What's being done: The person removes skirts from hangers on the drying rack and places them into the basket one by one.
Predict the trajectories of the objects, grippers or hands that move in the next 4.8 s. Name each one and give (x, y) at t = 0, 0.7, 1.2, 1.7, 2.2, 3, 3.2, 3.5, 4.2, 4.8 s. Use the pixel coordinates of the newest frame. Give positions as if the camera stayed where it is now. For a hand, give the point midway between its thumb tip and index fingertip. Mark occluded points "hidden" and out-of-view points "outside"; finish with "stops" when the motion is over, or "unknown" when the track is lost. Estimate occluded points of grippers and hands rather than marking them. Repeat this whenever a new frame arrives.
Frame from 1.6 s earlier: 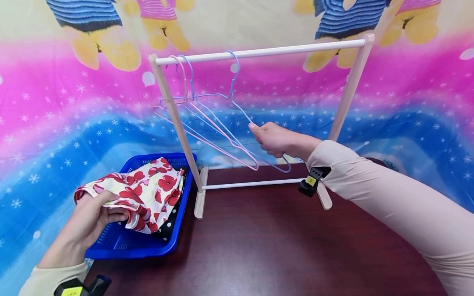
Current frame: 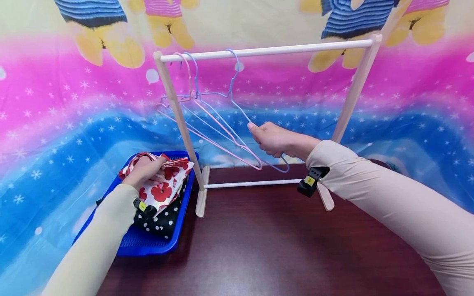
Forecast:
white skirt with red flowers: (161, 179) (164, 181) (163, 181) (162, 185) (160, 191) (158, 195) stops
light blue wire hanger: (237, 123) (238, 123) (237, 123) (235, 123) (232, 124) (224, 125) (222, 125) (215, 126) (209, 127) (210, 128)
left hand: (166, 165) (170, 163) (163, 176) (166, 185) (163, 196) (163, 196) (164, 196) (164, 197) (163, 196) (162, 193)
right hand: (258, 134) (259, 134) (259, 134) (257, 134) (253, 135) (245, 137) (242, 137) (234, 139) (224, 142) (223, 143)

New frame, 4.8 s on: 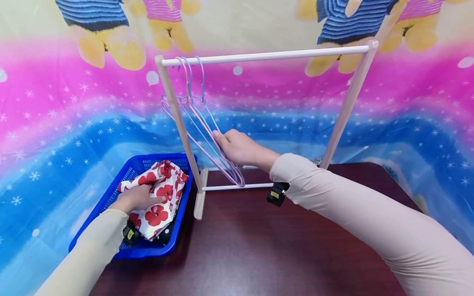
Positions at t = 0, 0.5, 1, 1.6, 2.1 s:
left hand: (160, 195) (158, 190) (160, 188) (170, 179) (178, 177)
right hand: (222, 144) (225, 143) (226, 141) (237, 131) (253, 136)

